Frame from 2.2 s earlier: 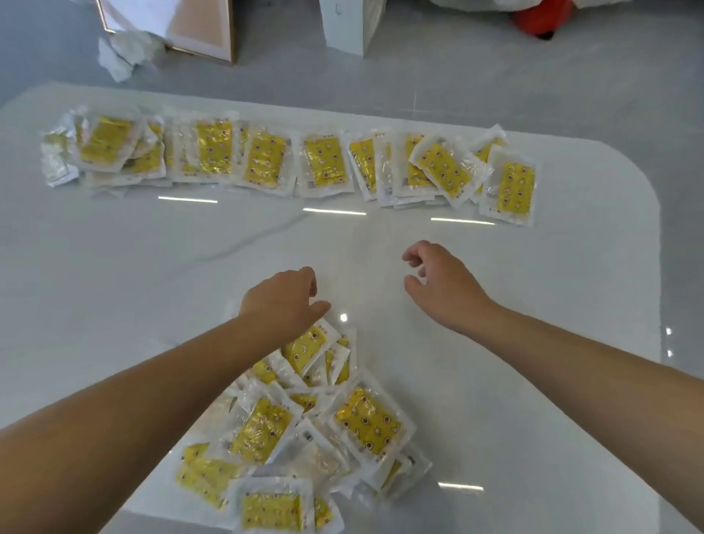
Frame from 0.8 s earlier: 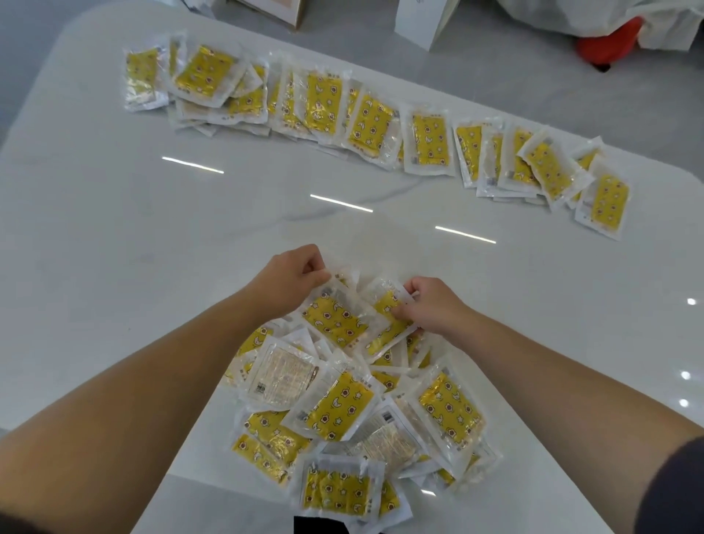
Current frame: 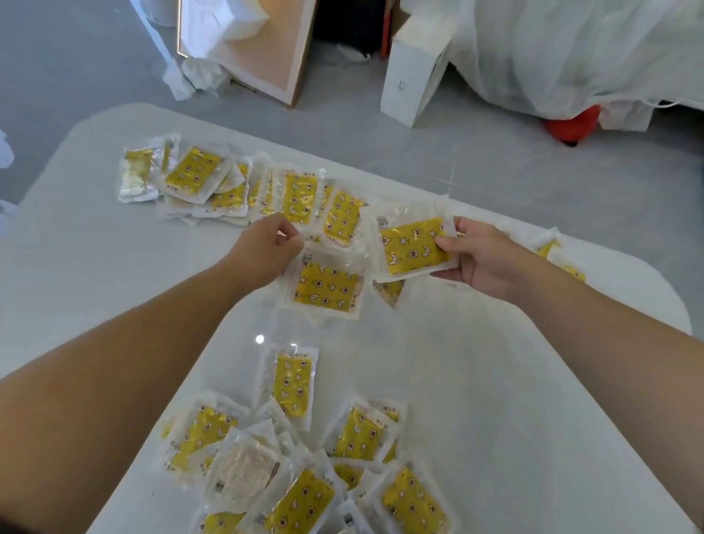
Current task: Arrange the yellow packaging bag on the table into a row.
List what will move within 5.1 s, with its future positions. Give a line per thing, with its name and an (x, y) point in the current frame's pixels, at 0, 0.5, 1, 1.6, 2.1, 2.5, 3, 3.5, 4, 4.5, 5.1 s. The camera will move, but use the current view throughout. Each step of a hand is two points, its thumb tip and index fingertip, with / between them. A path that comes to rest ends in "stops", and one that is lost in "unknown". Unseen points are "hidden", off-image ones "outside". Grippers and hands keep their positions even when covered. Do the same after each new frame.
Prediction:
yellow packet with clear border: (327, 286) (345, 236) stops
yellow packet with clear border: (412, 244) (417, 230) (413, 233) (421, 228) stops
yellow packet with clear border: hidden hidden hidden hidden hidden hidden (285, 413) (297, 398) (284, 381) (293, 367) (362, 252)
yellow packet with clear border: (292, 383) (292, 383) (292, 383) (292, 383) (292, 383) (292, 383) (292, 383) (292, 383) (289, 392) (287, 402) (334, 278)
yellow packet with clear border: hidden hidden hidden hidden hidden hidden (225, 478) (243, 475) (206, 446) (218, 434) (268, 259)
left hand: (301, 237)/(297, 242) (360, 186)/(355, 189) (359, 188)/(357, 186) (275, 418)/(274, 396) (280, 443)/(287, 406) (265, 456)/(266, 439) (255, 409)/(260, 403) (257, 454)/(249, 426) (204, 416)/(194, 424) (209, 409)/(196, 413) (247, 251)/(234, 250)
right hand: (432, 240)/(425, 227) (430, 215)/(429, 210) (433, 218)/(420, 209) (348, 402)/(338, 380) (365, 403)/(361, 390) (338, 402)/(329, 387) (266, 394)/(271, 411) (301, 403)/(314, 395) (300, 372)/(301, 370) (297, 368)/(313, 356) (355, 253)/(368, 245)

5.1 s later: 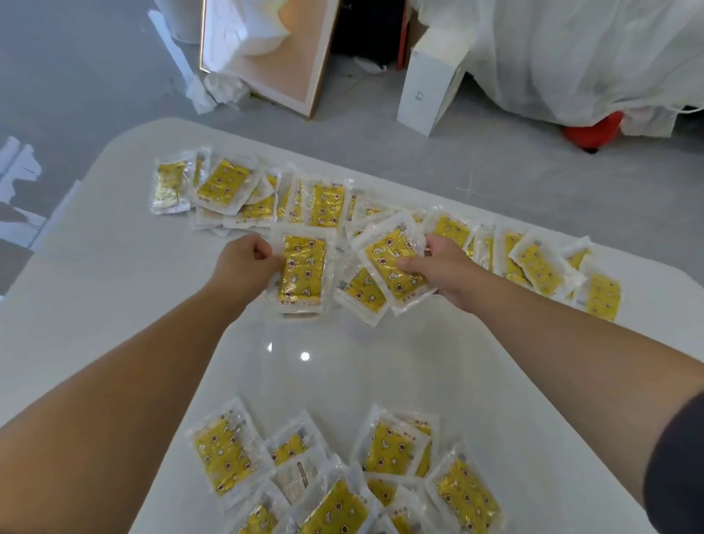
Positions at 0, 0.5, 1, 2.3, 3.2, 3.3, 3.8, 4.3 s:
yellow packet with clear border: (394, 262) (344, 190) (387, 201) (404, 240) stops
yellow packet with clear border: (365, 288) (328, 218) (333, 208) stops
yellow packet with clear border: (303, 270) (279, 189) (271, 184) (265, 192) stops
yellow packet with clear border: (389, 448) (389, 448) (389, 448) (389, 448) (395, 442) (392, 443) (400, 383) (433, 269)
yellow packet with clear border: (466, 494) (466, 494) (466, 494) (466, 494) (472, 505) (474, 502) (484, 411) (501, 292)
left hand: (280, 262)/(268, 261) (252, 171)/(262, 168) (253, 186)/(246, 162) (363, 461)/(366, 433) (408, 415)/(402, 397) (402, 406)/(400, 404) (391, 356)/(387, 365) (430, 232)/(428, 237)
right hand: (387, 263)/(399, 255) (345, 189)/(359, 187) (389, 196)/(398, 201) (450, 457)/(435, 428) (451, 458)/(443, 450) (455, 447)/(449, 452) (481, 373)/(490, 377) (516, 260)/(523, 262)

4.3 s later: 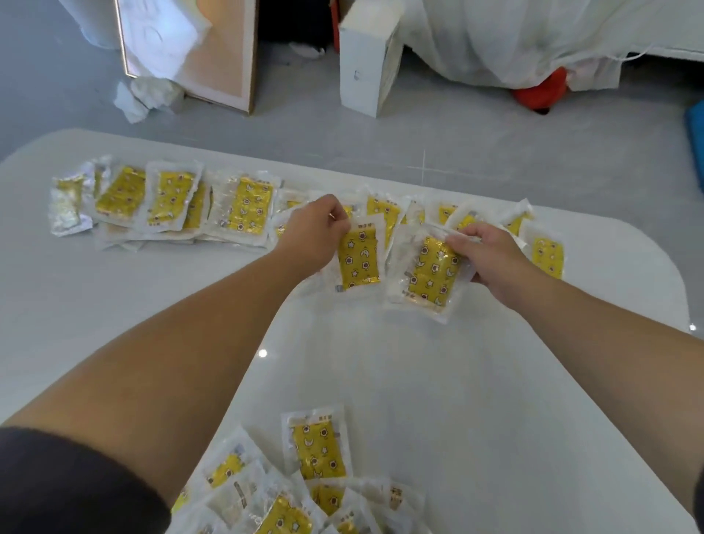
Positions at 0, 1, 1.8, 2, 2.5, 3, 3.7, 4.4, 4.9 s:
yellow packet with clear border: (432, 271) (423, 230) stops
yellow packet with clear border: (317, 447) (317, 447) (321, 454) (294, 462) (298, 359) (322, 319) (312, 306) (324, 305) (382, 233)
yellow packet with clear border: hidden (336, 494) (332, 496) (344, 476) (354, 339) (373, 249) (323, 305) (358, 311) (411, 269)
yellow packet with clear border: hidden hidden hidden hidden (376, 387) (356, 297) (301, 313) (345, 342) (386, 295)
left hand: (345, 217)/(343, 223) (326, 376)/(330, 368) (320, 449)/(313, 431) (299, 442)/(296, 447) (278, 344)/(278, 349) (283, 310)/(304, 302) (300, 306)/(312, 310) (322, 279)/(319, 295) (392, 228)/(369, 237)
right hand: (443, 235)/(450, 237) (393, 366)/(381, 359) (365, 467)/(365, 473) (369, 438)/(370, 445) (389, 325)/(389, 333) (403, 263)/(401, 267) (352, 310)/(350, 315) (365, 308)/(387, 301) (416, 268)/(444, 269)

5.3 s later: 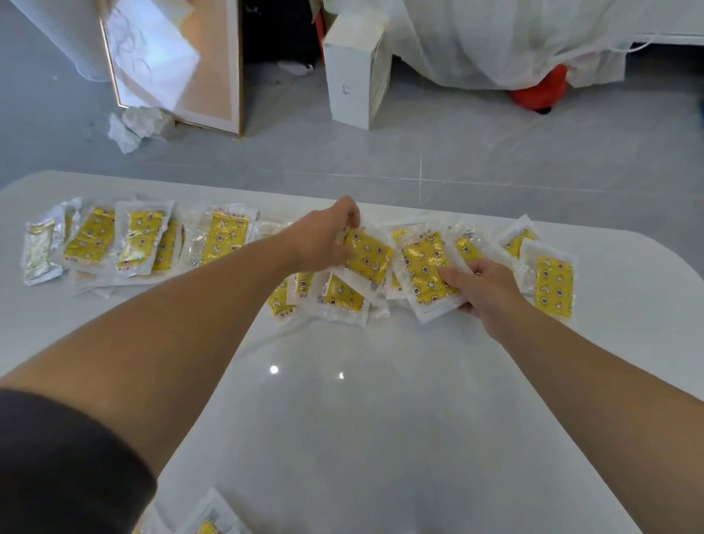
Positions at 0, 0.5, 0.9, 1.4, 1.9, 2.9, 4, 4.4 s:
yellow packet with clear border: (429, 268) (458, 255) (481, 259) (491, 265) stops
yellow packet with clear border: (400, 264) (417, 261) stops
yellow packets with clear borders: outside outside outside outside outside (235, 513) (270, 395) (280, 394)
yellow packets with clear borders: outside outside outside outside outside outside (352, 427) (373, 431)
left hand: (352, 251)/(353, 228) (352, 238)/(382, 243) (396, 258)/(405, 220) (423, 289)/(422, 228) outside/(315, 481) (212, 485)/(190, 499) (223, 423)/(206, 419) (260, 404)/(236, 428)
right hand: (437, 269)/(449, 271) (474, 259)/(483, 266) (495, 264)/(499, 266) (516, 285)/(530, 279) (345, 523)/(345, 496) (322, 480)/(330, 487) (360, 435)/(363, 407) (394, 427)/(393, 420)

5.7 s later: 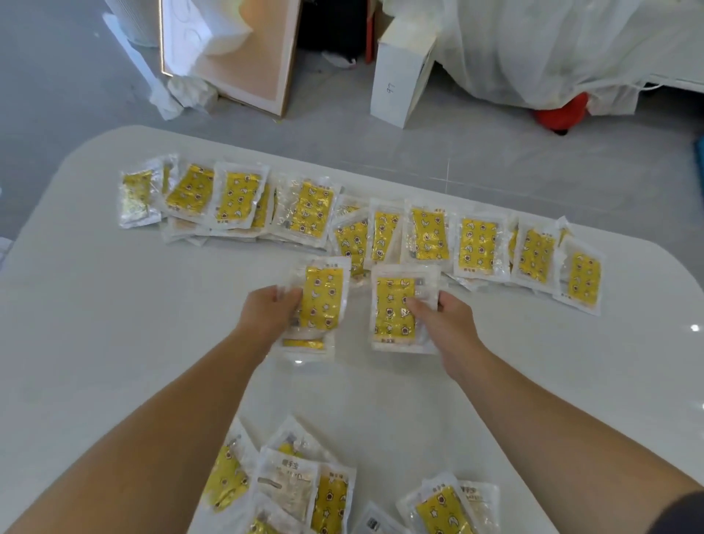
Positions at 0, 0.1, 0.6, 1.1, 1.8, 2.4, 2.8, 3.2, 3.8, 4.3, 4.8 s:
yellow packets with clear borders: (320, 298) (291, 262) (296, 195) stops
yellow packets with clear borders: (395, 308) (382, 275) (341, 215) stops
yellow packet with clear border: (294, 446) (294, 446) (294, 446) (294, 446) (294, 446) (290, 443) (309, 431) (321, 423) (322, 480) (317, 468) (314, 387)
yellow packet with clear border: (286, 487) (286, 487) (286, 487) (286, 487) (286, 487) (292, 480) (293, 469) (271, 470) (217, 468) (205, 457) (202, 422)
yellow packet with clear border: (225, 476) (225, 476) (225, 476) (225, 476) (225, 476) (225, 476) (225, 476) (225, 476) (225, 476) (234, 459) (239, 414)
yellow packet with clear border: (330, 501) (330, 501) (330, 501) (330, 501) (330, 501) (330, 501) (330, 501) (330, 501) (330, 501) (329, 527) (320, 445)
left hand: (300, 288)/(296, 307) (271, 252)/(269, 272) (281, 175)/(257, 167) (289, 194)/(260, 152) (282, 471)/(257, 432) (304, 493)/(270, 463) (297, 490)/(280, 450) (254, 465)/(268, 482) (216, 451)/(176, 471) (217, 438)/(201, 451) (222, 407)/(221, 397)
right hand: (408, 298)/(410, 292) (395, 266)/(397, 262) (350, 198)/(374, 197) (368, 217)/(390, 203) (345, 454)/(345, 423) (314, 442)/(314, 457) (330, 406)/(325, 410) (345, 400)/(337, 410) (340, 476)/(352, 463) (319, 478)/(336, 460) (330, 376)/(329, 366)

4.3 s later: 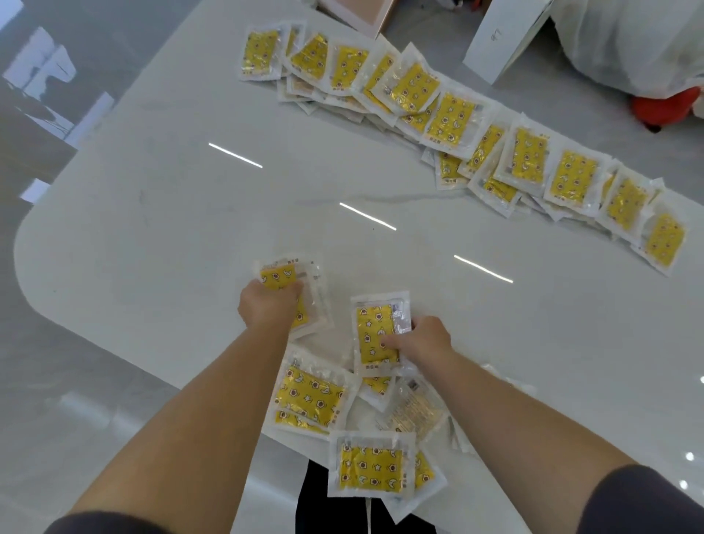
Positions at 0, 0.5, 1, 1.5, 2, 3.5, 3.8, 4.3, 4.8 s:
yellow packet with clear border: (376, 333) (406, 246) (372, 90) (324, 36) (324, 50) (325, 61) stops
yellow packet with clear border: (286, 292) (307, 244) (266, 72) (255, 42) (262, 40) (241, 44) stops
yellow packet with clear border: (313, 297) (342, 245) (303, 86) (284, 54) (287, 58) (272, 52) stops
yellow packet with clear border: (376, 382) (409, 289) (352, 106) (308, 48) (300, 44) hidden hidden hidden hidden
bunch of yellow packets: (307, 399) (307, 399) hidden hidden hidden (311, 402) (302, 384) (321, 392) (328, 438)
bunch of yellow packets: (371, 468) (371, 468) hidden hidden hidden (356, 470) (358, 473) (409, 437) (416, 468)
left hand: (298, 280)/(281, 288) (325, 239)/(324, 231) (286, 65)/(277, 60) (265, 26)/(244, 16) (265, 36)/(238, 19) (311, 386)/(310, 361) (301, 367)/(289, 360) (317, 369)/(313, 373) (315, 414)/(306, 417)
right hand: (378, 339)/(392, 333) (427, 237)/(421, 235) (399, 81)/(395, 87) (352, 29)/(349, 27) (354, 59)/(354, 51) (370, 506)/(363, 451) (366, 442)/(362, 437) (412, 408)/(412, 418) (411, 464)/(422, 440)

